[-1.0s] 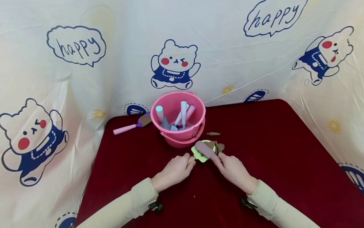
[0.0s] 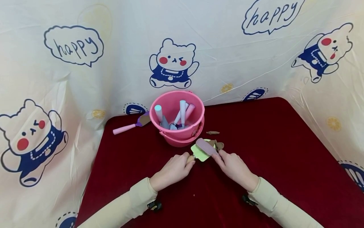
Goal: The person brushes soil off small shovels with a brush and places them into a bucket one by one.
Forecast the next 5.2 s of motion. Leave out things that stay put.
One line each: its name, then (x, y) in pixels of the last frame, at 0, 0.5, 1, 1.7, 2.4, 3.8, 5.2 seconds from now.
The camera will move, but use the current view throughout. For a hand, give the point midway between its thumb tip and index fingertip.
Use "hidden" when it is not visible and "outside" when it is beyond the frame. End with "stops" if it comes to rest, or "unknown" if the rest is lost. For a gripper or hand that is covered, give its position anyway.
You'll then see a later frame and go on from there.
lilac scrub brush: (210, 150) (211, 149) (210, 149) (210, 149) (205, 153) (217, 143) (207, 151)
right hand: (212, 160) (212, 159) (212, 159) (212, 160) (207, 160) (219, 153) (211, 159)

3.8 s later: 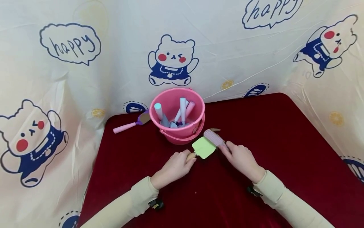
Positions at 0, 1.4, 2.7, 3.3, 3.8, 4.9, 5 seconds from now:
lilac scrub brush: (218, 141) (208, 149) (218, 148) (218, 156) (215, 155) (216, 155) (219, 153)
right hand: (220, 151) (212, 157) (219, 154) (217, 161) (215, 161) (214, 159) (217, 157)

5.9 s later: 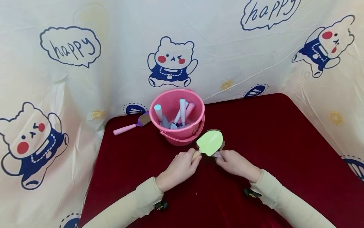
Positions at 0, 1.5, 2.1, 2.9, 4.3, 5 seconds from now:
green shovel with wooden handle: (206, 146) (193, 134) (170, 115) (166, 118) (173, 127) (173, 127)
lilac scrub brush: (218, 155) (223, 144) (222, 147) (222, 151) (220, 155) (220, 157)
left hand: (191, 160) (178, 148) (155, 124) (153, 114) (131, 118) (123, 127)
right hand: (216, 159) (223, 158) (226, 153) (226, 156) (224, 159) (224, 160)

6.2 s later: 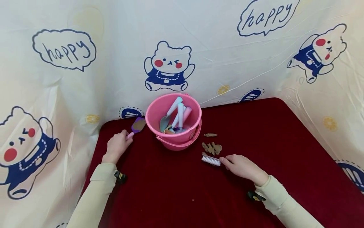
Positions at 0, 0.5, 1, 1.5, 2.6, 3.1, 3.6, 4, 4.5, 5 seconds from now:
purple shovel with pink handle: (135, 130) (131, 136) (130, 154) (140, 171) (182, 170) (192, 167) (193, 162) stops
lilac scrub brush: (216, 161) (214, 161) (214, 162) (214, 161) (214, 152) (209, 155) stops
left hand: (123, 137) (119, 142) (118, 155) (127, 169) (167, 173) (178, 170) (179, 167) stops
right hand: (219, 165) (218, 165) (217, 165) (218, 165) (218, 159) (211, 164) stops

